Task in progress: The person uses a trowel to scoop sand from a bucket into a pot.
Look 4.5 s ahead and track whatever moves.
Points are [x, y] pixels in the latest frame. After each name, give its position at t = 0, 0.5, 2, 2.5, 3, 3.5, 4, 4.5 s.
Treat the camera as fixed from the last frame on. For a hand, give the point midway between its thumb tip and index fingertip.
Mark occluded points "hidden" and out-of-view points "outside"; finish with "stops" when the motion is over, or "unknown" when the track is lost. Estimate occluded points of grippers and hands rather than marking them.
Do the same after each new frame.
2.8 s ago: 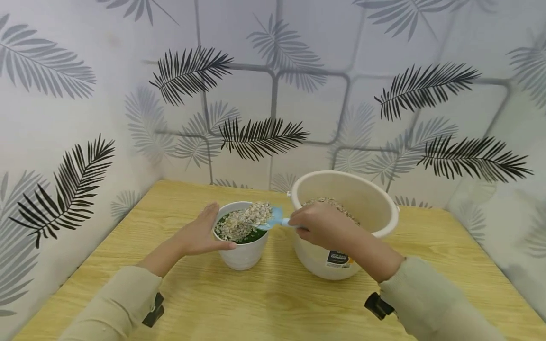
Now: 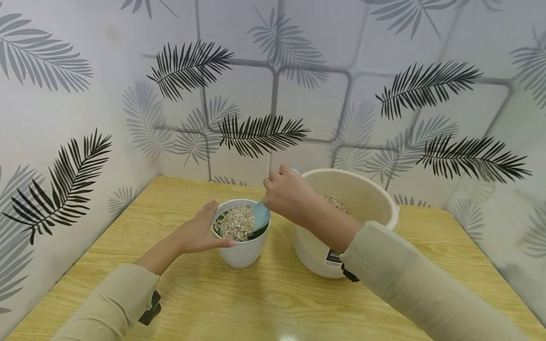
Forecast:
light blue plastic trowel: [264, 209] [269, 214] [253, 228] [267, 224] [273, 221] [273, 213] [286, 206] [304, 201]
right hand: [280, 198] [290, 205] [273, 231] [288, 227] [291, 225] [296, 221] [305, 213] [324, 208]

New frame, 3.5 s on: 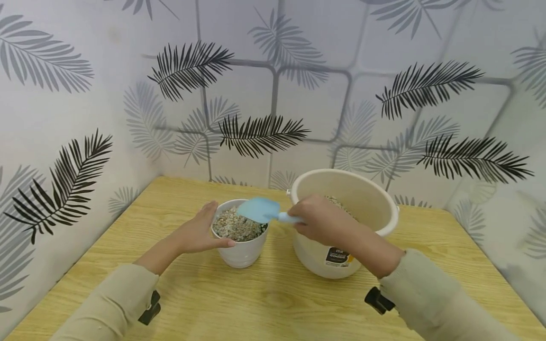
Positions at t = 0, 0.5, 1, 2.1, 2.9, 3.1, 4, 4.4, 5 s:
light blue plastic trowel: [273, 213] [286, 207] [304, 201] [349, 215] [355, 229] [354, 229] [348, 228] [338, 217] [338, 203]
right hand: [296, 221] [305, 213] [323, 208] [358, 221] [365, 216] [364, 218] [356, 225] [344, 218] [347, 210]

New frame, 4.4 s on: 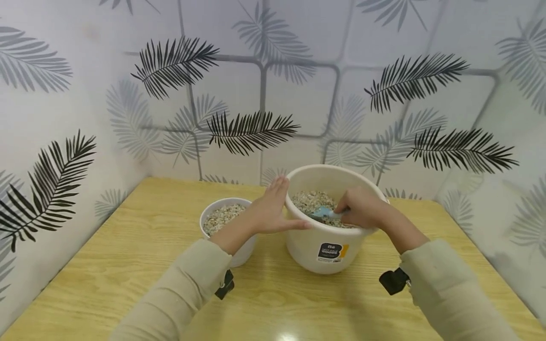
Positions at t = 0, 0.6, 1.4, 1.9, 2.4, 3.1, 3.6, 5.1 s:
light blue plastic trowel: [328, 213] [329, 199] [337, 192] [339, 192] [340, 193] [343, 195] [345, 195] [338, 197]
right hand: [334, 214] [337, 205] [345, 201] [350, 204] [351, 204] stops

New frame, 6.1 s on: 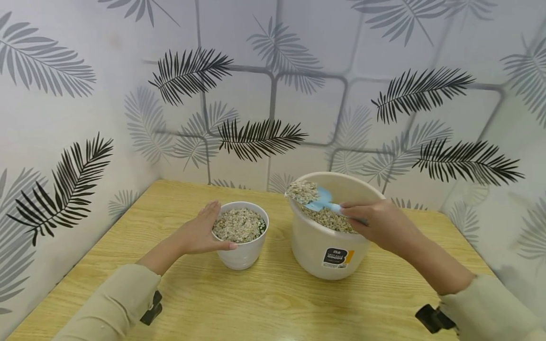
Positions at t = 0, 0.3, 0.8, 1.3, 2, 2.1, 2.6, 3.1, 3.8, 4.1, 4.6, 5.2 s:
light blue plastic trowel: [324, 202] [306, 202] [273, 211] [261, 226] [260, 221] [259, 220] [259, 221] [259, 221] [258, 219] [257, 215] [257, 209] [259, 206]
right hand: [338, 213] [323, 214] [292, 218] [285, 228] [282, 219] [280, 218] [277, 221] [281, 221] [279, 216] [275, 214] [276, 210] [279, 208]

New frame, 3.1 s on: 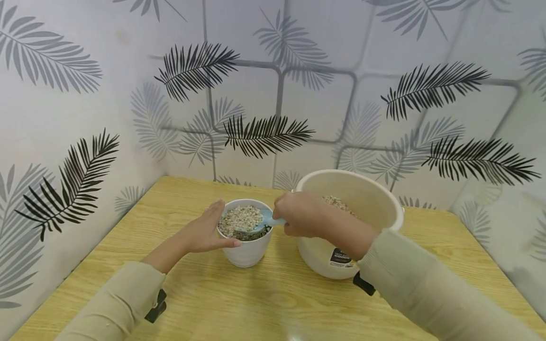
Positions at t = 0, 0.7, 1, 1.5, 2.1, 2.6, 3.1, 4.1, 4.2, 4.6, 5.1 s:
light blue plastic trowel: [266, 220] [265, 217] [264, 213] [264, 207] [265, 205] [273, 203] [264, 211] [271, 227] [272, 227] [260, 228] [266, 219]
right hand: [288, 220] [286, 215] [282, 213] [283, 209] [286, 206] [293, 206] [284, 215] [291, 232] [292, 230] [279, 231] [287, 222]

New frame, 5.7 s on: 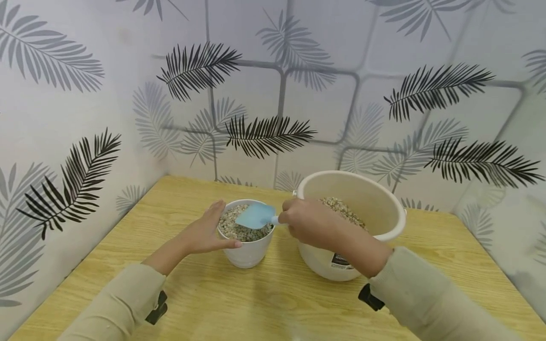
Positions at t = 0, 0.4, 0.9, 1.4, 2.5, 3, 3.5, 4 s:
light blue plastic trowel: [268, 217] [274, 224] [282, 208] [303, 201] [350, 201] [357, 200] [354, 205] hidden
right hand: [287, 222] [295, 227] [303, 215] [324, 212] [363, 213] [366, 210] [359, 209] unknown

